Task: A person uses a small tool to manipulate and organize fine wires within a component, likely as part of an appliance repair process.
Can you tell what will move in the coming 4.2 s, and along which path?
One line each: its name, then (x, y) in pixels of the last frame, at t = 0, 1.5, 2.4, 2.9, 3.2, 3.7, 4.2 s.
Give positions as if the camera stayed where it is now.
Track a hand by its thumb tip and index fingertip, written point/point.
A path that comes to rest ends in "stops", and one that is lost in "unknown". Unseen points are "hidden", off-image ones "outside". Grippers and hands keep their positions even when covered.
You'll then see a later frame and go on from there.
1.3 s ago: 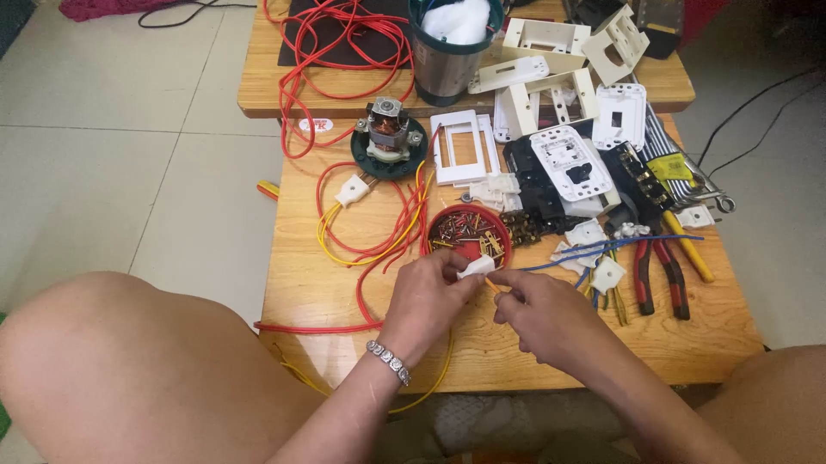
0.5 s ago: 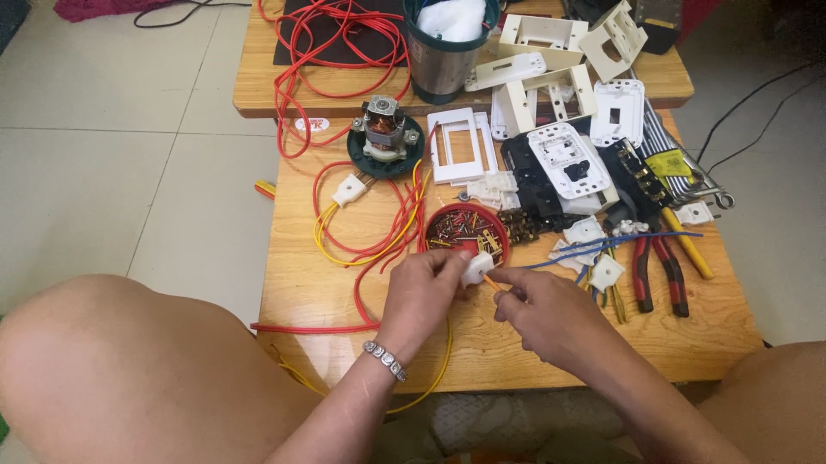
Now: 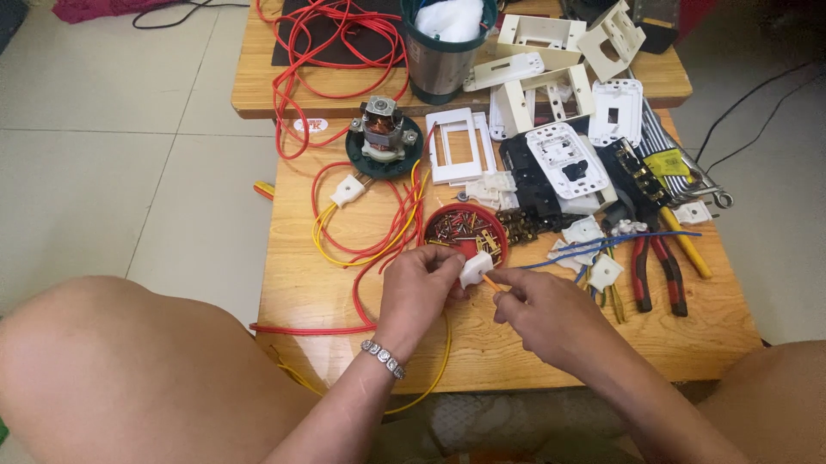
orange screwdriver: (501, 287) (520, 288) (573, 235) (579, 239) (574, 234) (455, 265) (451, 269)
white plug cover half: (478, 267) (476, 259) (541, 242) (543, 250) stops
white plug base half: (470, 273) (481, 249) (442, 235) (441, 233) (440, 231) stops
brass plug pin: hidden (495, 240) (439, 213) (440, 211) (437, 208) stops
brass plug pin: hidden (500, 245) (455, 216) (456, 216) (454, 213) (453, 212) (445, 212)
left hand: (458, 266)/(464, 265) (478, 269)/(474, 241) (428, 235)/(433, 232) (436, 239)/(434, 233) (427, 234)/(432, 229) (424, 236)/(431, 226) (411, 213)/(423, 224)
right hand: (507, 301)/(498, 279) (483, 251)/(485, 262) (553, 248)/(558, 227) (550, 255)/(560, 241) (545, 240)/(554, 226) (469, 273)/(454, 236) (467, 274)/(443, 242)

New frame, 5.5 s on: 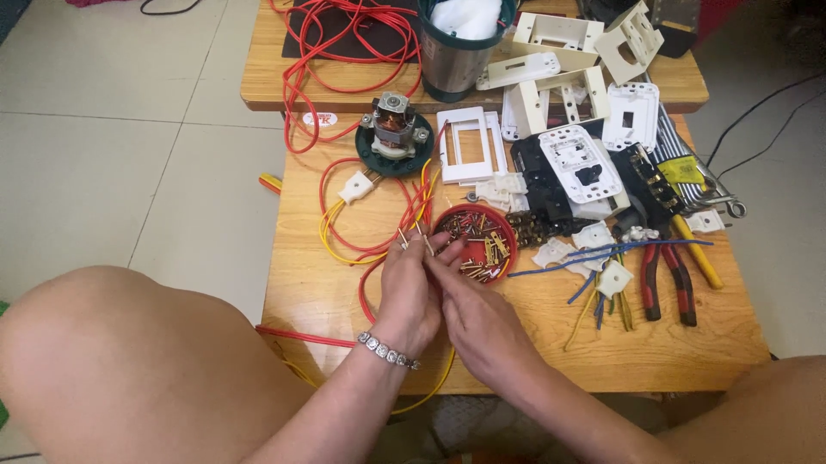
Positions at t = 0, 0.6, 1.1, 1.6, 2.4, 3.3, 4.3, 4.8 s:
orange screwdriver: hidden hidden hidden (511, 242) (519, 281) (622, 262) (487, 267) (486, 264)
white plug base half: (414, 249) (420, 236) (425, 235) (445, 240) (477, 257) (587, 236) (576, 241) (576, 241)
brass plug pin: (403, 238) (411, 225) (416, 218) (440, 222) (470, 243) (467, 242) (452, 219) (455, 222)
brass plug pin: (421, 232) (428, 222) (434, 219) (459, 225) (475, 244) (476, 245) hidden hidden
left hand: (414, 236)/(424, 228) (422, 227)/(427, 216) (445, 232)/(433, 214) (463, 241)/(455, 218) (479, 259)/(499, 237) (479, 265)/(472, 239) (449, 225)/(451, 234) (448, 223)/(451, 234)
right hand: (451, 301)/(424, 253) (503, 282)/(479, 241) (515, 282)/(493, 251) (504, 254)/(502, 250) (487, 255)/(480, 251) (608, 233)/(603, 235) (497, 284)/(488, 258) (499, 278)/(489, 255)

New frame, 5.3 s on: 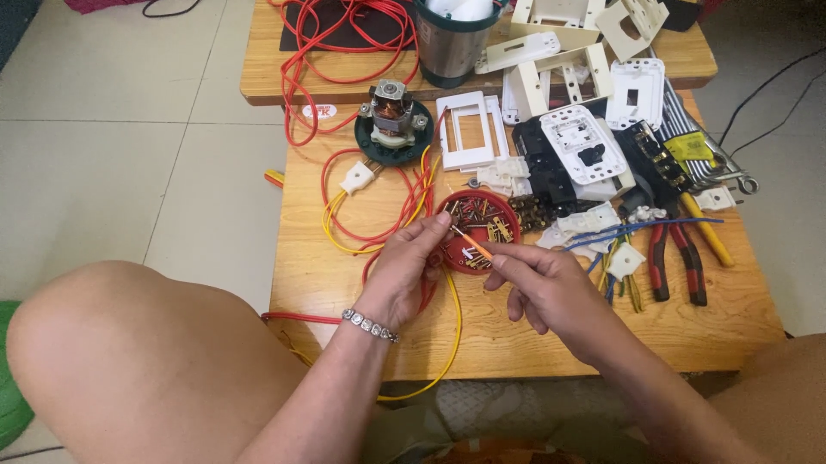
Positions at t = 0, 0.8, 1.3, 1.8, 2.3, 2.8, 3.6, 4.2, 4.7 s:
orange screwdriver: (484, 251) (492, 258) (492, 256) (494, 257) (508, 261) (508, 261) (492, 257) stops
left hand: (447, 214)/(450, 222) (462, 225)/(463, 228) (465, 225)/(466, 230) (465, 226)/(466, 233) (466, 224)/(467, 229) stops
right hand: (501, 261)/(487, 243) (508, 270)/(496, 251) (507, 275)/(496, 253) (508, 272)/(492, 253) (505, 282)/(496, 254) (506, 279)/(501, 249) (507, 267)/(501, 272) (512, 262)/(501, 272) (504, 268)/(498, 265)

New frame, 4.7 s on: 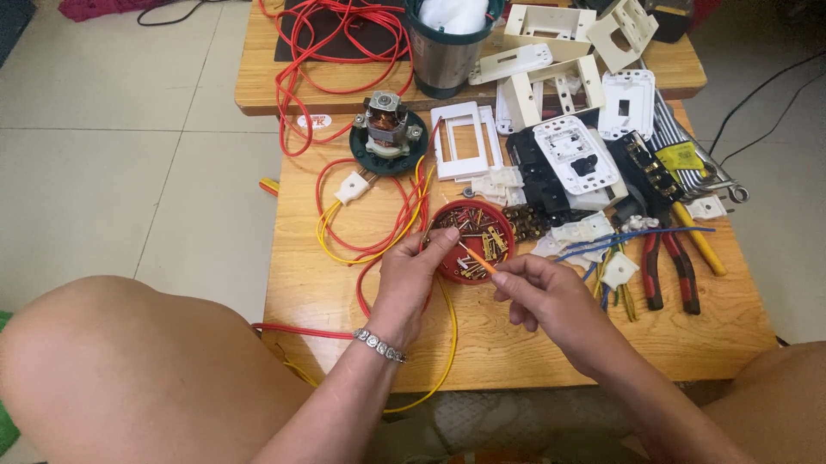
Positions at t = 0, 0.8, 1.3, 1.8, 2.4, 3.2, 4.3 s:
orange screwdriver: (487, 266) (521, 242) (511, 253) (498, 255) (493, 254) (497, 228) (496, 237)
red two-core cable: (319, 333) (316, 330) (315, 314) (315, 310) stops
brass plug pin: hidden (449, 218) (464, 252) (451, 222) (464, 219) (471, 223) (470, 230)
left hand: (465, 228)/(460, 235) (446, 227)/(441, 229) (473, 273)/(465, 258) (437, 231)/(452, 249) (456, 232)/(459, 220) (458, 238)/(461, 225) (466, 254)/(462, 228)
right hand: (501, 278)/(494, 274) (533, 255)/(529, 256) (526, 264)/(520, 265) (512, 266)/(508, 266) (509, 266)/(505, 266) (469, 242)/(472, 233) (480, 254)/(480, 241)

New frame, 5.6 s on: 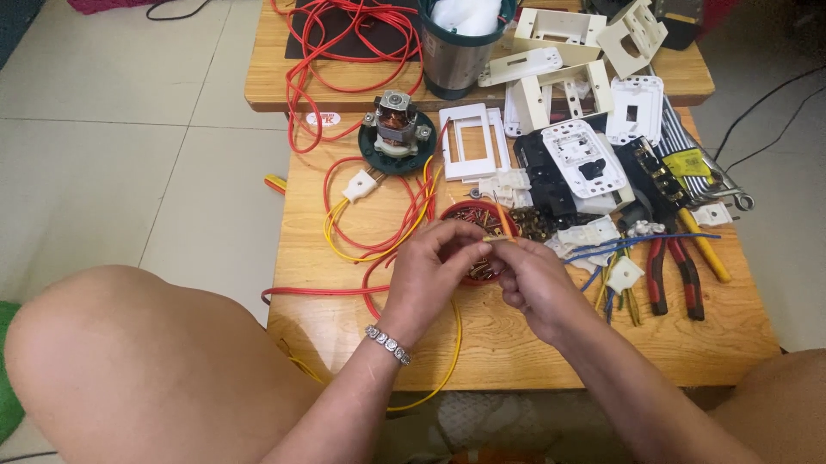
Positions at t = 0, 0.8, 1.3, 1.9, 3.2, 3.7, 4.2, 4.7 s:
orange screwdriver: (506, 226) (493, 250) (487, 255) (487, 255) (505, 260) (502, 259) (492, 256) (491, 259)
brass plug pin: (492, 238) (466, 219) (459, 211) (459, 214) (467, 217) (466, 215) (467, 213) (469, 221)
left hand: (489, 253)/(485, 239) (459, 229)/(461, 220) (445, 222)/(453, 219) (447, 223)/(452, 221) (459, 223)/(460, 221) (458, 222)/(460, 218) (456, 223)/(454, 215) (456, 227)/(458, 222)
right hand: (490, 245)/(489, 253) (505, 265)/(496, 245) (505, 270)/(489, 250) (510, 269)/(492, 250) (501, 280)/(499, 250) (500, 282)/(497, 254) (511, 269)/(499, 267) (512, 266)/(495, 273)

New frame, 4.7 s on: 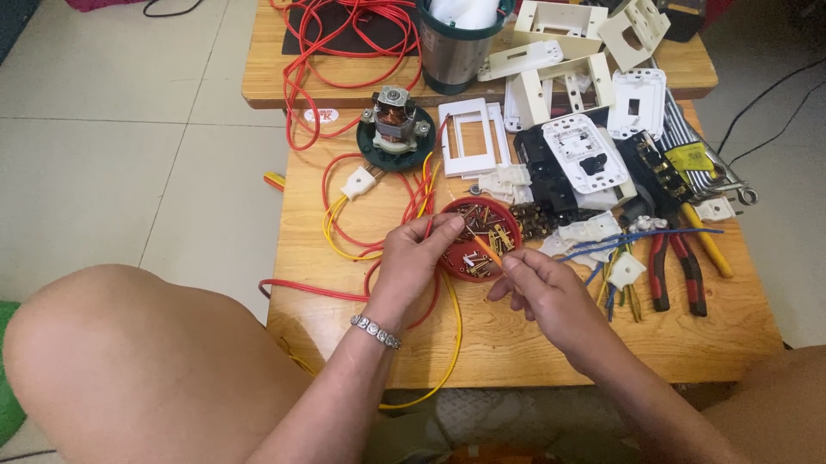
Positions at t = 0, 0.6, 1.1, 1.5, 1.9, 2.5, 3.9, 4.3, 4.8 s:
orange screwdriver: (492, 254) (500, 260) (524, 288) (524, 240) (531, 235) (507, 249) (527, 213) (523, 230) (521, 245)
red two-core cable: (320, 291) (320, 290) (322, 291) (321, 292) (328, 290) (319, 288) (314, 265) (361, 263) (386, 243)
brass plug pin: (470, 217) (474, 216) (479, 221) (479, 220) (492, 240) hidden hidden hidden hidden
left hand: (456, 222)/(458, 218) (462, 223)/(463, 216) (473, 225)/(470, 221) (469, 231)/(468, 224) (493, 257)/(490, 242) (422, 196)/(434, 189) (420, 228)/(410, 230) (435, 213)/(441, 184) (360, 217)/(338, 192)
right hand: (513, 261)/(497, 268) (510, 258)/(494, 272) (513, 254)/(498, 274) (517, 258)/(520, 262) (511, 248)/(510, 246) (494, 264)/(494, 258) (499, 205)/(504, 187) (495, 224)/(492, 204) (495, 241)/(488, 222)

